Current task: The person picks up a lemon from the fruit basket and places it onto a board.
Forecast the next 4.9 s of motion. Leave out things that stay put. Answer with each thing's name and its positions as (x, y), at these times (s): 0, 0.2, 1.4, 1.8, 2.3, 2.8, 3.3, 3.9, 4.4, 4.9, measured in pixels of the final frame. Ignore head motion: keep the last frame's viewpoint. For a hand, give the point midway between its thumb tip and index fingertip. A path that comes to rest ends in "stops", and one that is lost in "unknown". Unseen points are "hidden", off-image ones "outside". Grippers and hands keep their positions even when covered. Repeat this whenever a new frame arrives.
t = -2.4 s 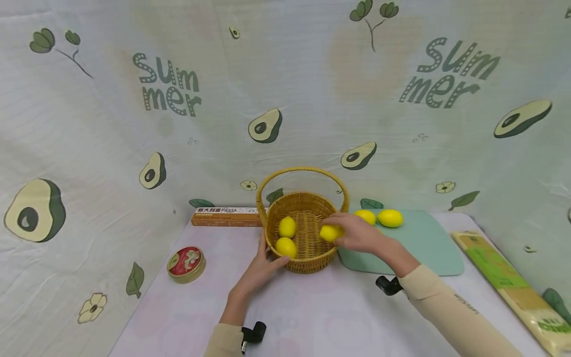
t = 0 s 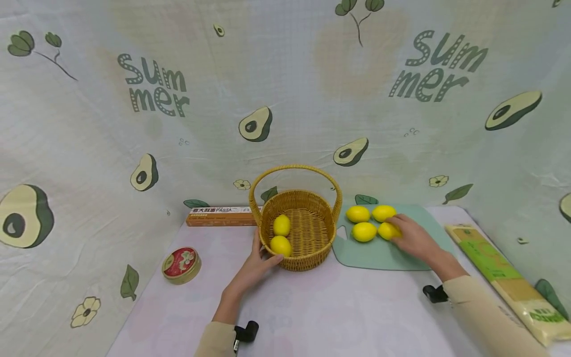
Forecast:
yellow lemon: (280, 246) (280, 246) (280, 246) (280, 246) (280, 246) (280, 246) (281, 247) (288, 246) (289, 247) (301, 240)
right hand: (394, 231) (395, 230) (358, 232) (333, 231) (304, 240) (283, 248) (281, 250) (284, 249) (286, 251) (301, 243)

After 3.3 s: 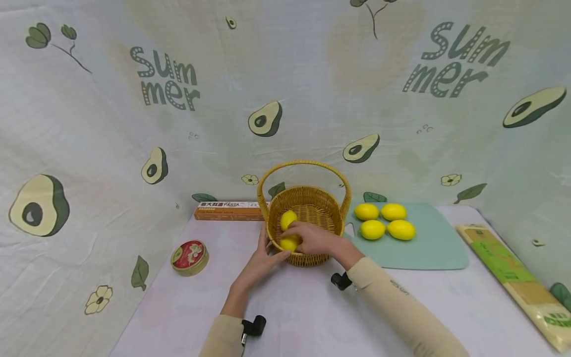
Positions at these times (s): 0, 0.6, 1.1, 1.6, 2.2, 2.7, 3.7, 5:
yellow lemon: (289, 243) (295, 242) (296, 243) (308, 237) (330, 233) (353, 235) (378, 248) (381, 244)
right hand: (289, 246) (291, 245) (294, 247) (309, 240) (331, 235) (354, 239) (381, 249) (311, 226)

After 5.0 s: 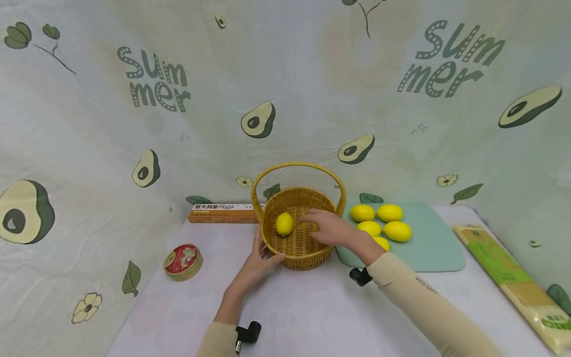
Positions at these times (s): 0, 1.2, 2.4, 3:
yellow lemon: (284, 224) (283, 237) (304, 239) (316, 231)
right hand: (306, 229) (283, 238) (303, 240) (316, 232)

